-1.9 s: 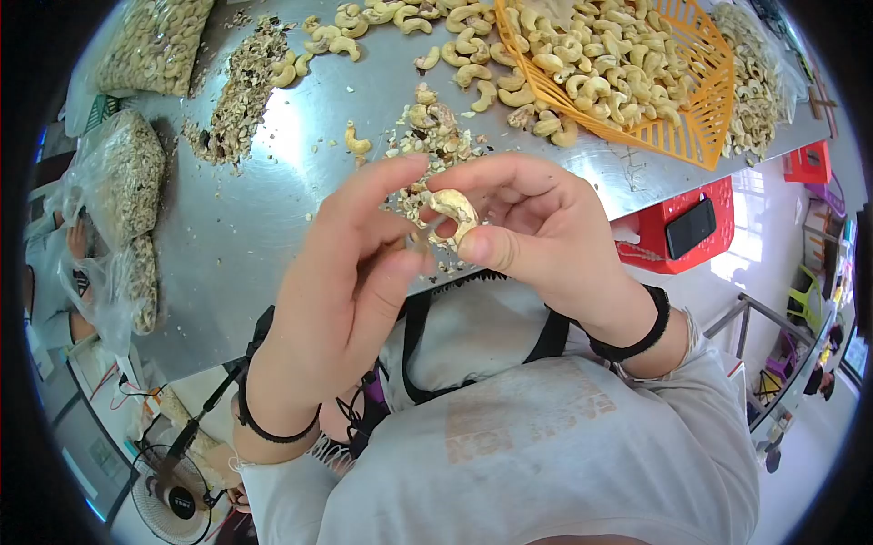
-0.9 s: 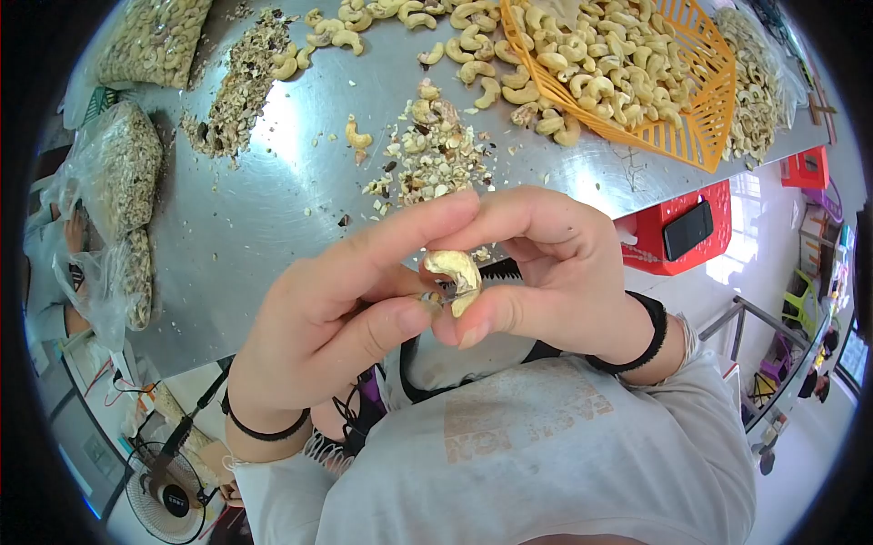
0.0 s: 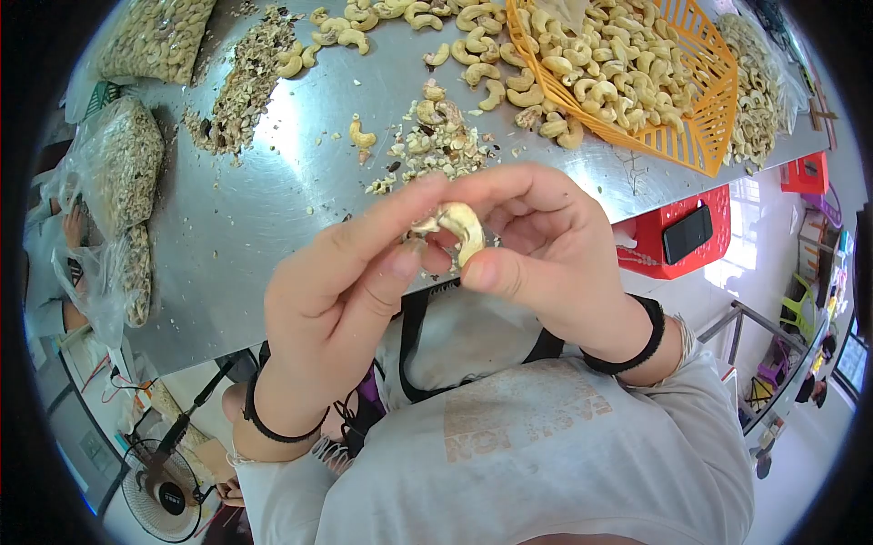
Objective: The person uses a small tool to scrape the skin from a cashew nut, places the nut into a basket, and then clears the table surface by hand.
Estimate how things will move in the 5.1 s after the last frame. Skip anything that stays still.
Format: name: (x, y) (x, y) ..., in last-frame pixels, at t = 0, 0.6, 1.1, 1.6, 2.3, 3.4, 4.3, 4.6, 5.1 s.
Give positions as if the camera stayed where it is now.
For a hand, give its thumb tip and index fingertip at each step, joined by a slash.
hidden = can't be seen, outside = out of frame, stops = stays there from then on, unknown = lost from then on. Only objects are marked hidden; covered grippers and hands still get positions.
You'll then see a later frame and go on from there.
small wooden-handled scraping knife: (412, 238) (438, 247) (436, 236) (426, 242) (420, 219) (393, 239) (403, 235) (417, 264) (421, 269)
cashew nut: (464, 229) (467, 221) (460, 221) (454, 218) (454, 197) (439, 227) (453, 232) (452, 237) (454, 256)
left hand: (406, 261)/(431, 194) (435, 263)/(438, 170) (422, 257)/(448, 187) (421, 253)/(430, 173) (411, 234)/(420, 163) (440, 251)/(440, 192) (407, 257)/(422, 199) (419, 278)/(429, 191) (416, 272)/(443, 211)
right hand: (466, 280)/(454, 204) (486, 268)/(467, 181) (462, 263)/(468, 185) (468, 245)/(452, 183) (482, 197)/(450, 182) (458, 221)/(454, 212) (465, 261)/(468, 226) (459, 271)/(469, 229) (456, 289)/(474, 246)

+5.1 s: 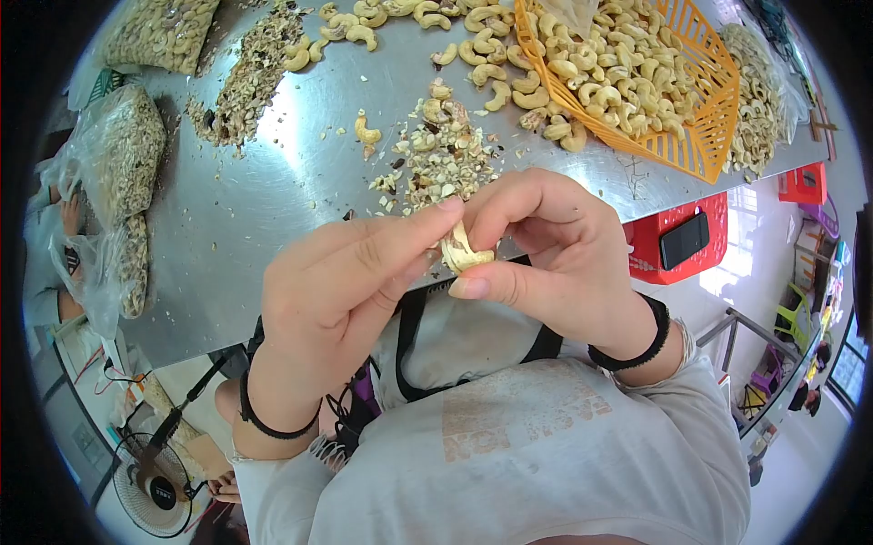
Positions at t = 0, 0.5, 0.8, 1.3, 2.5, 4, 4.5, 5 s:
small wooden-handled scraping knife: (428, 264) (430, 270) (439, 262) (435, 272) (422, 268) (433, 250) (423, 242) (383, 225)
cashew nut: (462, 252) (468, 252) (466, 254) (467, 253) (464, 254) (460, 233) (450, 219) (447, 235)
left hand: (422, 268)/(453, 207) (422, 282)/(442, 210) (414, 264)/(459, 210) (419, 291)/(440, 214) (423, 282)/(454, 210) (422, 261)/(435, 194) (428, 252)/(434, 180) (407, 238)/(429, 206)
right hand: (464, 285)/(482, 243) (458, 282)/(491, 248) (460, 290)/(478, 250) (461, 289)/(485, 245) (463, 285)/(490, 255) (455, 272)/(485, 239) (458, 247)/(479, 218) (465, 250)/(473, 225)

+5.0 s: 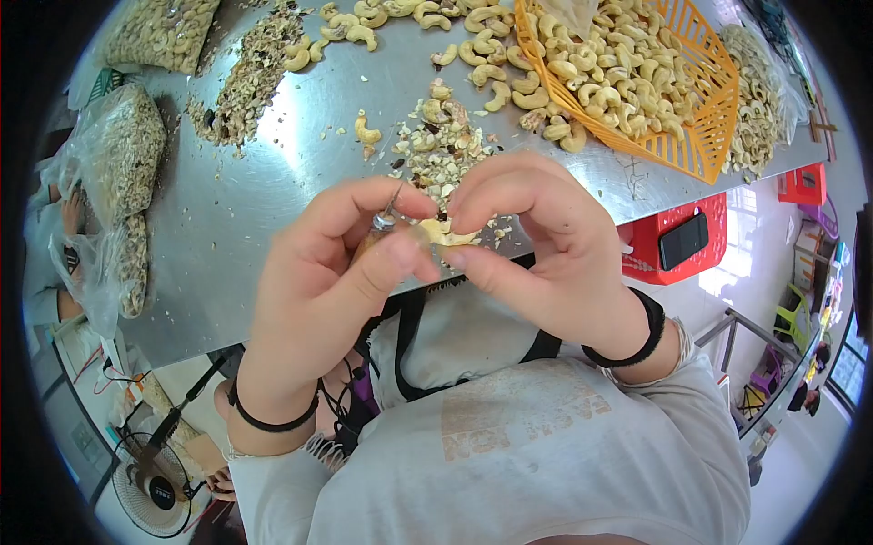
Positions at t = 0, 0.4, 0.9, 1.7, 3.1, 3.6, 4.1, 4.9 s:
small wooden-handled scraping knife: (382, 225) (378, 235) (427, 247) (336, 181) (448, 209) (468, 237) (461, 232) (440, 221)
cashew nut: (446, 234) (442, 236) (454, 217) hidden hidden hidden hidden hidden
cashew nut: hidden hidden hidden hidden (488, 200) (506, 203) (501, 210) (496, 209)
left hand: (406, 238)/(428, 205) (414, 251)/(422, 215) (436, 255)/(429, 163) (330, 191)/(359, 144) (450, 222)/(465, 176) (466, 251)/(478, 164) (450, 248)/(482, 173) (432, 235)/(460, 167)
right hand: (464, 249)/(472, 224) (454, 261)/(464, 222) (478, 238)/(485, 207) (673, 83)/(688, 60) (515, 190)/(495, 171) (530, 196)/(495, 199) (517, 220)/(496, 211) (503, 232)/(489, 209)

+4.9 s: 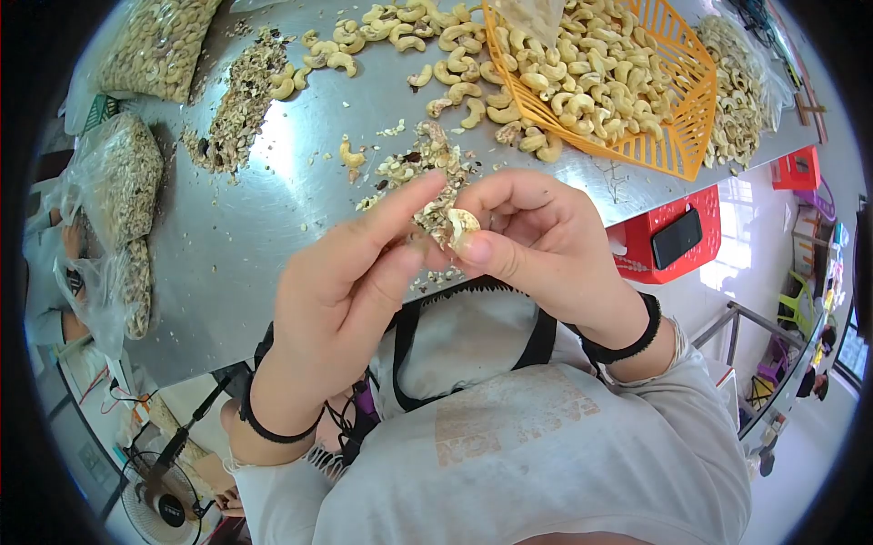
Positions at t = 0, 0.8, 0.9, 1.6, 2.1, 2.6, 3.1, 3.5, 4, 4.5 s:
small wooden-handled scraping knife: (413, 240) hidden hidden (429, 238) (429, 242) (429, 246) (424, 242) (419, 239) (431, 248) (421, 223)
left hand: (407, 253)/(429, 189) (412, 257)/(445, 204) (408, 256)/(433, 196) (416, 252)/(448, 184) (423, 243)/(446, 177) (423, 256)/(441, 178) (406, 240)/(441, 191) (412, 250)/(431, 180) (419, 267)/(441, 201) (405, 242)/(426, 181)
right hand: (468, 247)/(457, 226) (467, 251)/(453, 224) (479, 232)/(458, 214) (478, 216)/(443, 201) (450, 234)/(437, 191) (456, 244)/(435, 216) (441, 259)/(430, 217) (449, 248)/(429, 207) (443, 265)/(440, 240) (459, 229)/(426, 217)

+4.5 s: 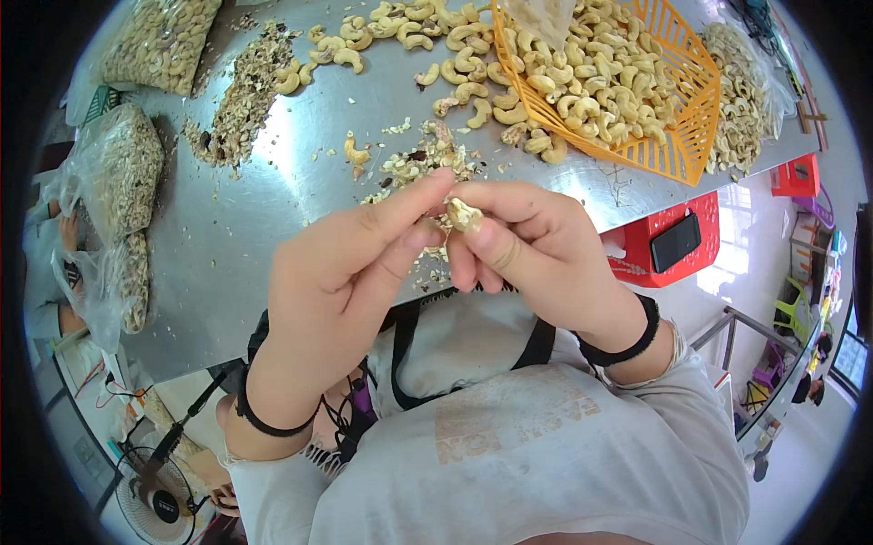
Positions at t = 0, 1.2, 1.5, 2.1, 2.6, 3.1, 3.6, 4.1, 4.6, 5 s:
small wooden-handled scraping knife: (428, 222) (382, 200) (341, 227) (317, 167) (360, 145) hidden hidden hidden hidden (272, 57)
cashew nut: (464, 215) (442, 201) (416, 211) (402, 159) (409, 109) (624, 26) (648, 52) (591, 78) (591, 86) hidden
left hand: (412, 240)/(435, 179) (402, 215)/(425, 187) (389, 218)/(386, 208) (304, 193)/(351, 132) (355, 178)/(395, 100) (255, 74)/(281, 58) (311, 38)/(330, 29) (525, 153)/(557, 29) (483, 146)/(536, 64) (293, 49)/(302, 41)
right hand: (467, 229)/(433, 216) (453, 232)/(462, 173) (425, 246)/(438, 184) (423, 184)/(422, 149) (420, 143)/(446, 96) (624, 37)/(639, 32) (658, 58)/(657, 53) (636, 99)/(617, 79) (622, 122)/(640, 86) (673, 50)/(684, 36)

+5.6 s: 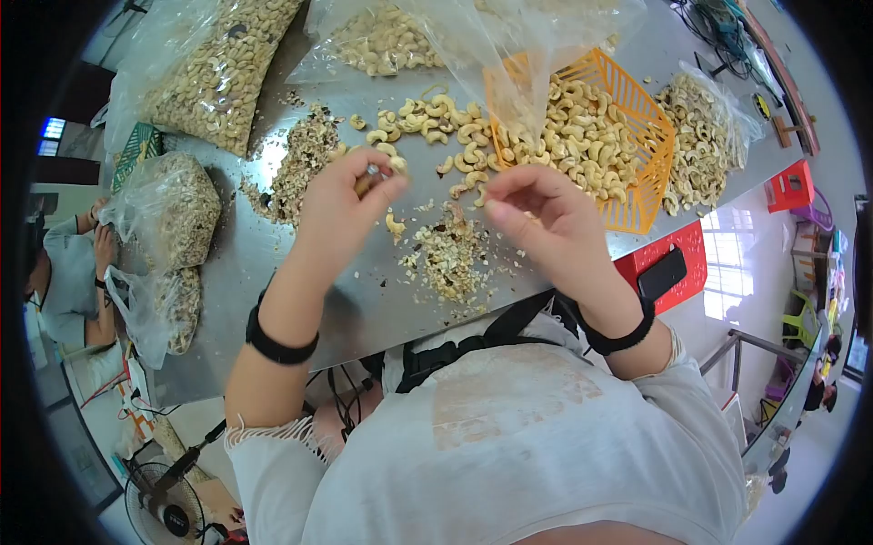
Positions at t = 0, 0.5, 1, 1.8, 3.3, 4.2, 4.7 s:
small wooden-handled scraping knife: (370, 173) (413, 247) (435, 253) (449, 264) (444, 238) (437, 233) (430, 223)
cashew nut with skin patches: (398, 165) (455, 234) (462, 239) (468, 239) (462, 223) (458, 224) (452, 226)
left hand: (404, 185)/(389, 175) (451, 265)/(429, 249) (427, 261)/(448, 199) (447, 276)/(454, 210) (440, 248)/(452, 198) (431, 249)/(442, 203) (424, 239)/(435, 200)
right hand: (494, 214)/(495, 193) (472, 234)/(458, 229) (479, 218)/(445, 218) (469, 270)/(460, 215) (444, 253)/(465, 206) (443, 256)/(461, 208) (437, 258)/(458, 210)

